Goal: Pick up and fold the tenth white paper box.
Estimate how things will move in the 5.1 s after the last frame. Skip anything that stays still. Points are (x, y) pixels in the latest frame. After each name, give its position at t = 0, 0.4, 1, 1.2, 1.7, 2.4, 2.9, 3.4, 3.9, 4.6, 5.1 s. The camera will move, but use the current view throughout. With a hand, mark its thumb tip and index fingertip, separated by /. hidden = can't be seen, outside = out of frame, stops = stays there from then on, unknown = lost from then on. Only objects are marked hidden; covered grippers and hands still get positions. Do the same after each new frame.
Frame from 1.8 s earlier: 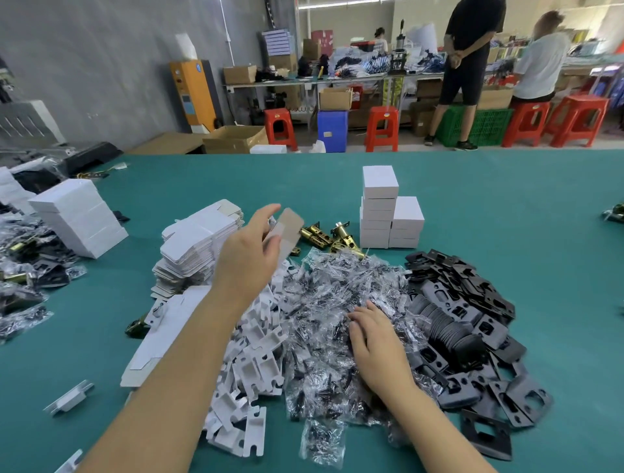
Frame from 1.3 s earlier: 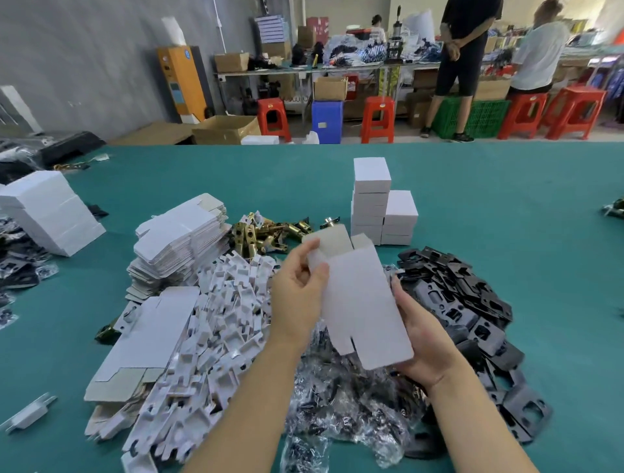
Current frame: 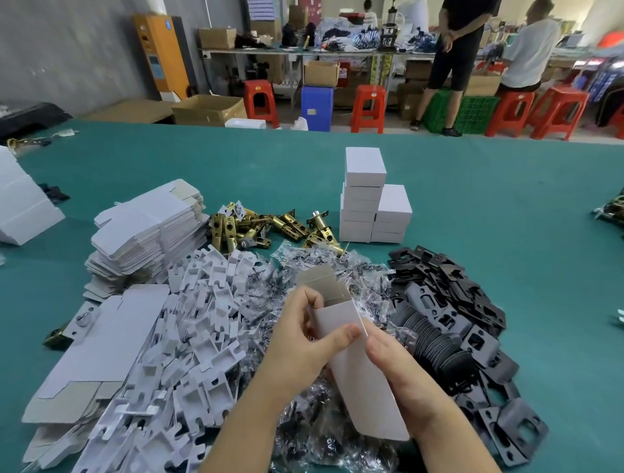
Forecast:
white paper box: hidden hidden hidden (335, 338) (344, 347) (338, 355) (343, 372) stops

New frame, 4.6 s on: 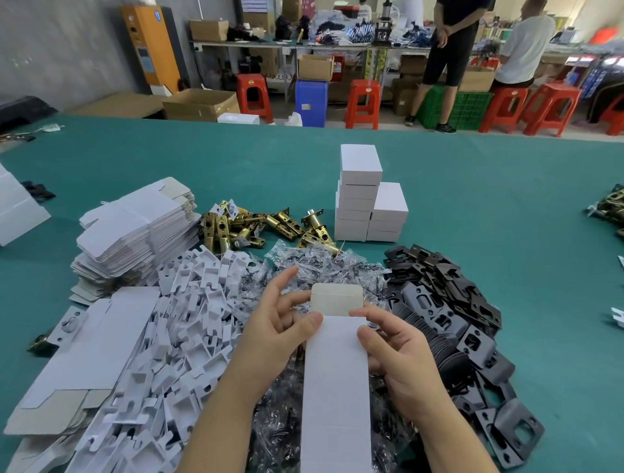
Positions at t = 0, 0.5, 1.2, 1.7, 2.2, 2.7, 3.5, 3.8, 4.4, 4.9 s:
white paper box: (336, 380) (337, 382) (339, 383) (337, 379) (337, 383) (344, 383) (341, 388) (335, 380) (329, 390) (328, 391)
left hand: (321, 313)/(302, 269) (320, 315)/(326, 301) (321, 326)/(311, 284) (319, 308)/(317, 307) (322, 320)/(324, 318) (325, 311)/(325, 312) (336, 327)/(340, 319) (325, 312)/(327, 306) (315, 320)/(314, 322) (312, 323)/(311, 325)
right hand: (354, 332)/(349, 315) (352, 333)/(347, 316) (355, 337)/(346, 315) (354, 336)/(350, 319) (356, 332)/(357, 316) (359, 328)/(354, 314) (352, 330)/(349, 321) (340, 343)/(343, 303) (327, 359)/(330, 306) (325, 357)/(329, 306)

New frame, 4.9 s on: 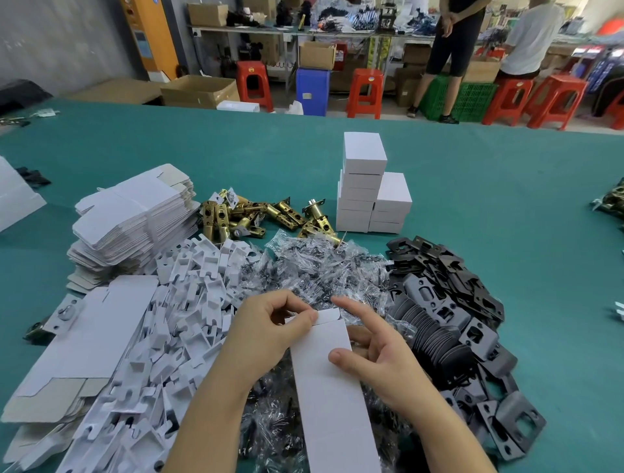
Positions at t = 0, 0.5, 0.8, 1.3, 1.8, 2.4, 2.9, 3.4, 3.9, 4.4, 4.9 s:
white paper box: (330, 382) (336, 385) (337, 384) (336, 387) (348, 398) (349, 398) (359, 388) (358, 383) (364, 383) (363, 382) (355, 287)
left hand: (314, 313)/(313, 316) (318, 315)/(316, 313) (318, 313)/(316, 315) (316, 318)/(315, 319) (327, 329)/(306, 337) (325, 331)/(309, 337) (322, 323)/(334, 311) (330, 311)/(346, 300) (344, 324)/(352, 298) (336, 311)/(351, 298) (350, 324)/(349, 289)
right hand: (327, 348)/(331, 297) (329, 350)/(331, 321) (332, 349)/(331, 320) (331, 350)/(330, 322) (328, 360)/(322, 316) (332, 354)/(326, 319) (345, 334)/(343, 307) (354, 321)/(354, 300) (357, 318)/(354, 302) (363, 318)/(357, 304) (390, 293)/(364, 299)

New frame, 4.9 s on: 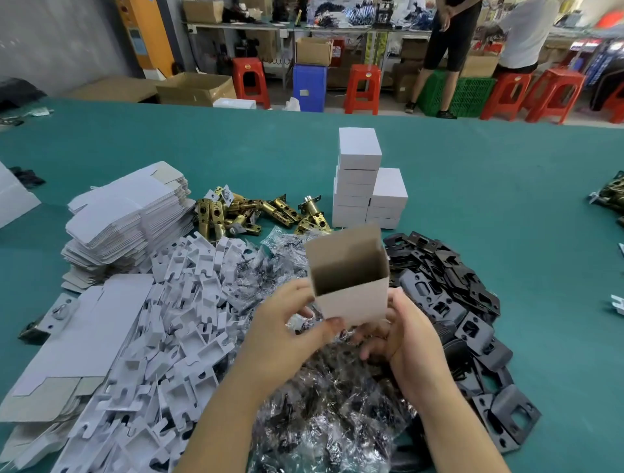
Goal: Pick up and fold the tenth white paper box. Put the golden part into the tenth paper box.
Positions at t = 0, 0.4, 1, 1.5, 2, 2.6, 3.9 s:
white paper box: (349, 283) (356, 286) (356, 287) (365, 273) (368, 271) (365, 270) (359, 274)
golden metal latch: hidden hidden hidden hidden (293, 216) (312, 214) hidden
left hand: (345, 320)/(343, 284) (338, 320)/(340, 286) (338, 320)/(341, 287) (314, 219)/(324, 213) (294, 232)/(309, 218) (320, 196)/(312, 198) (380, 246)/(361, 246)
right hand: (385, 289)/(359, 295) (391, 286)/(354, 279) (351, 311)/(349, 284) (357, 305)/(357, 283) (359, 304)/(359, 282) (356, 306)/(354, 284) (356, 302)/(352, 283)

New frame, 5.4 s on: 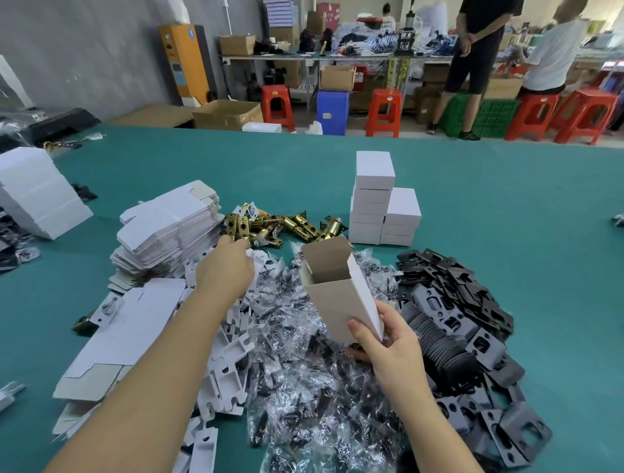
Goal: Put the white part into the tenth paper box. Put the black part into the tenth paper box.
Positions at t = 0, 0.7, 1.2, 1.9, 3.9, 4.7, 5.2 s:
white paper box: (340, 295) (334, 302) (350, 291) (355, 289) hidden hidden (352, 287)
white plastic bracket: (251, 257) (240, 248) (273, 229) (326, 251) hidden hidden hidden
black metal plate: (526, 431) (526, 431) (526, 431) (526, 431) hidden hidden (346, 243)
left hand: (247, 253)/(245, 248) (238, 247)/(238, 238) (266, 224)/(280, 216) (337, 270)/(331, 245) unknown
right hand: (351, 324)/(357, 302) (350, 333)/(352, 301) (357, 322)/(361, 293) (358, 313)/(359, 293) unknown

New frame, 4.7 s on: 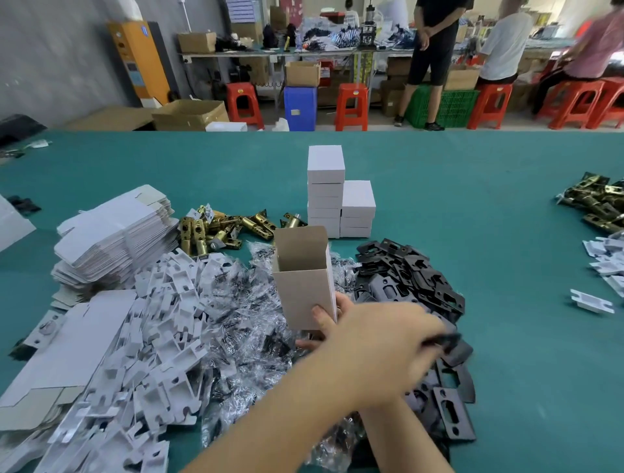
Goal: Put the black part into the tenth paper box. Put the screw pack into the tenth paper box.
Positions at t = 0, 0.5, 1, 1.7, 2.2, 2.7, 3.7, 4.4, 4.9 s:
white paper box: hidden (303, 283) (309, 285) (308, 282) (322, 274) (319, 275) (311, 279) (317, 279) (317, 275)
black metal plate: hidden (293, 239) (314, 264) hidden hidden hidden hidden hidden hidden
clear bag of screws: hidden hidden hidden hidden hidden (277, 294) (270, 224) (324, 257) hidden

